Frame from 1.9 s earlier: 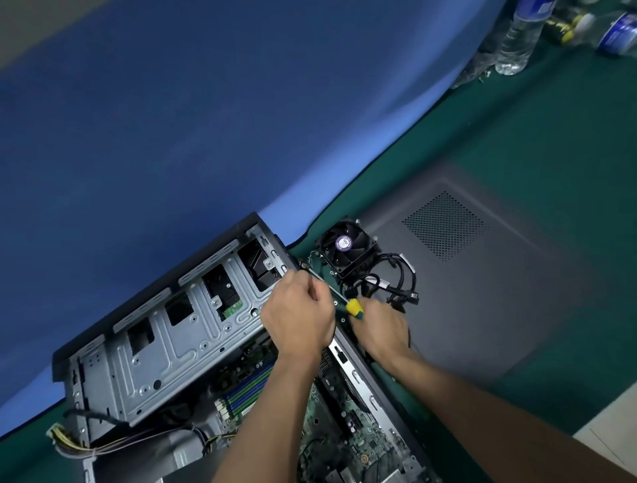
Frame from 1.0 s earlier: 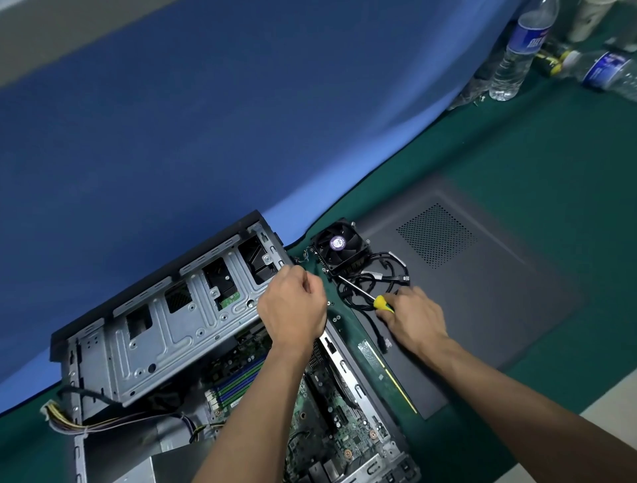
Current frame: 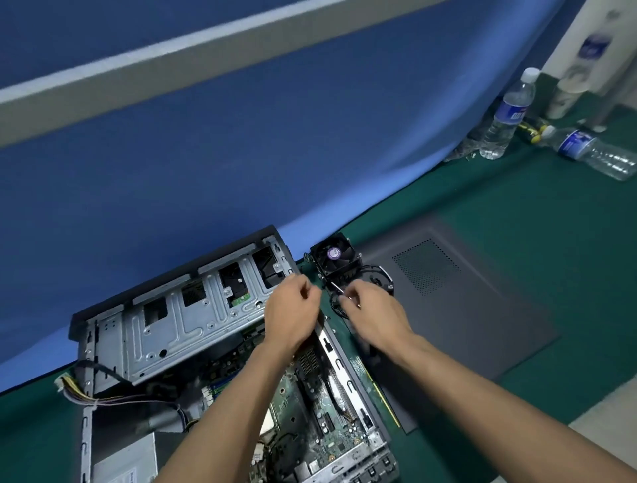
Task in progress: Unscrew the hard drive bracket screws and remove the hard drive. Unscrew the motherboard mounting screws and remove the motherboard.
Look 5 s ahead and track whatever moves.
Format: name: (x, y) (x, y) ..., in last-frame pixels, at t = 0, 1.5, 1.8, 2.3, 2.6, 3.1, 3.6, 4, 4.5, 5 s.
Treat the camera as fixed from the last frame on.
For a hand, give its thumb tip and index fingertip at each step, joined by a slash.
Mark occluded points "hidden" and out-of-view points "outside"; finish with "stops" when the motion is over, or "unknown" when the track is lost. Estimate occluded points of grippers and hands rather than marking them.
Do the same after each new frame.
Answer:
hard drive with blue label: hidden (265, 387) (256, 363) (312, 275) (345, 265) (395, 253) (389, 255) (390, 260) (389, 250) (389, 252)
left hand: (310, 285)/(310, 302) (237, 401)/(232, 396) (208, 384)/(223, 382) (271, 289)/(278, 282) (312, 277)/(314, 249) (320, 276)/(321, 289) (320, 281)/(322, 290) (320, 282)/(322, 290) (317, 276)/(319, 289) (304, 319)/(308, 341)
right hand: (339, 291)/(343, 293) (291, 301)/(308, 283) (294, 316)/(284, 285) (319, 292)/(294, 262) (367, 270)/(346, 251) (430, 260)/(413, 241) (418, 258)/(407, 245) (408, 273)/(395, 252) (396, 272)/(394, 254) (332, 320)/(326, 325)

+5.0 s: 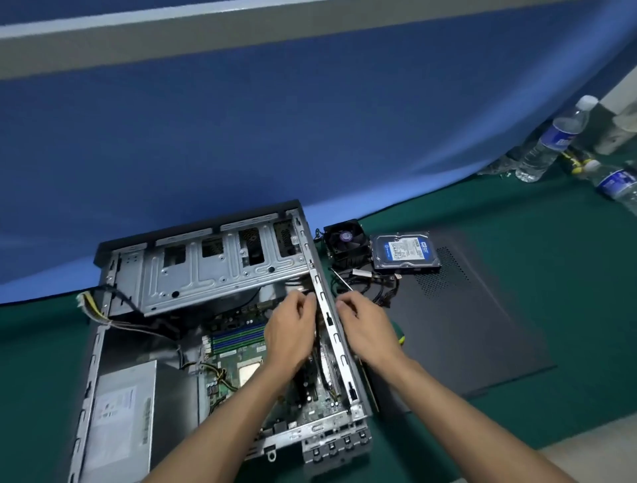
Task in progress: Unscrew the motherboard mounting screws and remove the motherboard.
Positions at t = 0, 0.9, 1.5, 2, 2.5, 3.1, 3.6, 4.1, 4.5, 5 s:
green and yellow screwdriver: (397, 333) (369, 299) (308, 282) (292, 299) (285, 315) (286, 308) (289, 313) (290, 314) (287, 315) (276, 311)
left hand: (312, 293)/(312, 314) (332, 290)/(320, 323) (270, 333)/(272, 335) (268, 338)/(270, 323) (273, 345)/(278, 328) (275, 344)/(280, 326) (272, 345)/(282, 335) (271, 344)/(281, 340) stops
right hand: (338, 300)/(331, 304) (380, 321)/(384, 304) (332, 278)/(334, 275) (320, 279)/(311, 285) (292, 290)/(301, 298) (295, 281)/(301, 289) (302, 287)/(305, 295) (300, 288)/(307, 295) (298, 289)/(303, 295) (281, 276)/(301, 288)

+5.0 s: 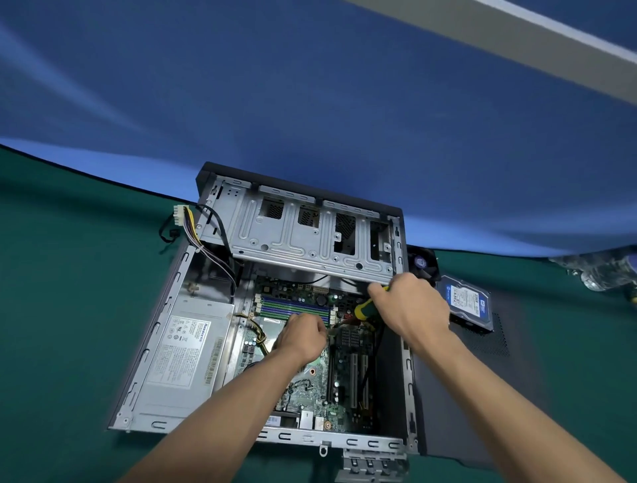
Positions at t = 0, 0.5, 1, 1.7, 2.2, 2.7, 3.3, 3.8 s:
left hand: (316, 331)/(326, 334) (318, 330)/(324, 331) (317, 329)/(325, 332) (314, 334)/(332, 296) (312, 338)/(336, 302) (314, 335)/(330, 296) (313, 335)/(320, 334) (317, 330)/(322, 318)
right hand: (377, 280)/(392, 301) (356, 275)/(373, 263) (359, 275)/(382, 270) (365, 297)/(377, 279) (370, 295)/(379, 282) (358, 290)/(365, 274) (368, 293)/(375, 281) (372, 293)/(380, 283)

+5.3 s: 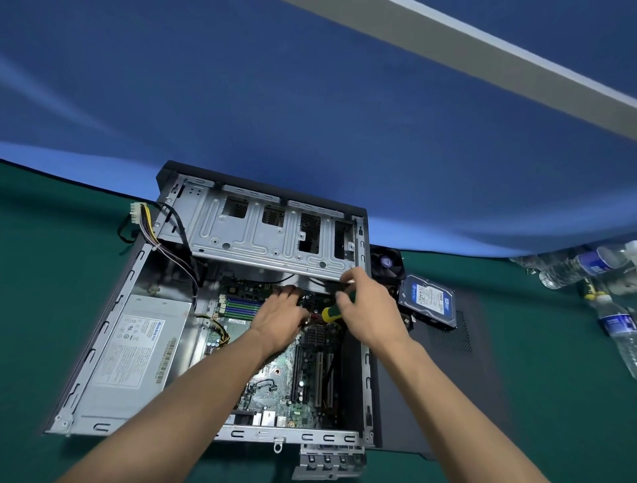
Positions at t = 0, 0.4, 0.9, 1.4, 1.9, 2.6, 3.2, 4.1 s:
green and yellow screwdriver: (329, 315) (330, 315) (346, 307) (379, 334) (424, 339) (449, 358) (388, 356) (361, 337)
left hand: (295, 322)/(311, 305) (298, 320)/(309, 307) (310, 318)/(307, 318) (329, 307)/(333, 309) (403, 334)/(413, 349) (426, 350)/(431, 365) (376, 317)/(382, 342) (374, 319)/(378, 343)
right hand: (333, 290)/(338, 278) (338, 302)/(343, 289) (360, 315)/(361, 298) (357, 329)/(373, 337) (396, 340)/(403, 343) (428, 356)/(431, 360) (375, 356)/(375, 362) (357, 347)/(357, 347)

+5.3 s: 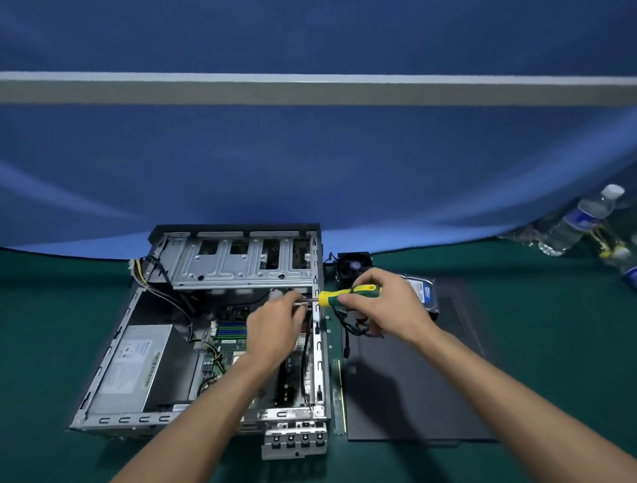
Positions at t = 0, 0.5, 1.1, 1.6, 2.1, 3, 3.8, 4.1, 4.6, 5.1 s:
green and yellow screwdriver: (328, 298) (297, 309) (295, 311) (296, 313) (295, 312) stops
left hand: (303, 300)/(301, 293) (274, 332)/(275, 324) (286, 360)/(293, 334) (284, 350)/(289, 340) (287, 354)/(291, 341) (280, 344)/(284, 332) (277, 346)/(279, 333) (274, 349)/(278, 335) (274, 348)/(279, 337) (280, 347)/(282, 331)
right hand: (337, 296)/(353, 291) (301, 289)/(312, 289) (287, 286)/(301, 286) (292, 291)/(303, 288) (289, 287)/(303, 288) (292, 294)/(295, 285) (282, 301)/(279, 294) (279, 302)/(279, 289) (285, 298)/(283, 290) (286, 300)/(286, 288)

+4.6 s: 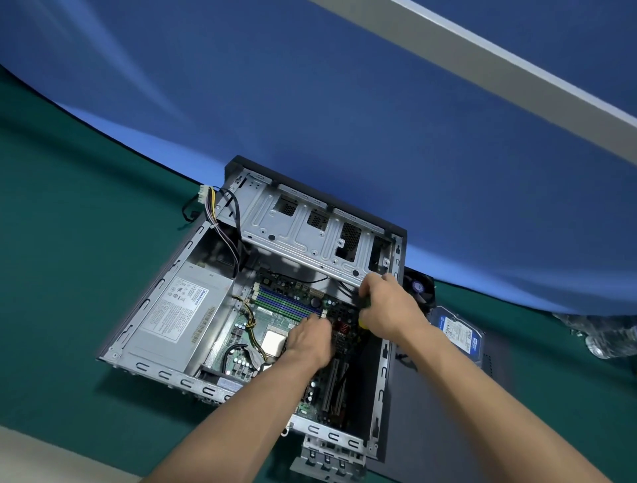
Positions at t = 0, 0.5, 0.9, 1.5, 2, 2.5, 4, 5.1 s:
green and yellow screwdriver: (362, 324) (364, 323) (366, 323) (368, 321) (368, 321) (369, 319) (367, 320) (376, 336)
left hand: (315, 342)/(320, 331) (321, 343)/(325, 326) (345, 335)/(345, 327) (347, 334)/(345, 328) (343, 334)/(343, 327) (344, 334)/(345, 329) (344, 337)/(344, 336) (338, 313)/(339, 310)
right hand: (364, 306)/(363, 294) (365, 308)/(366, 293) (371, 305)/(365, 289) (367, 297)/(371, 290) (372, 293)/(371, 291) (373, 294)/(377, 286) (371, 306)/(369, 290) (393, 348)/(398, 335)

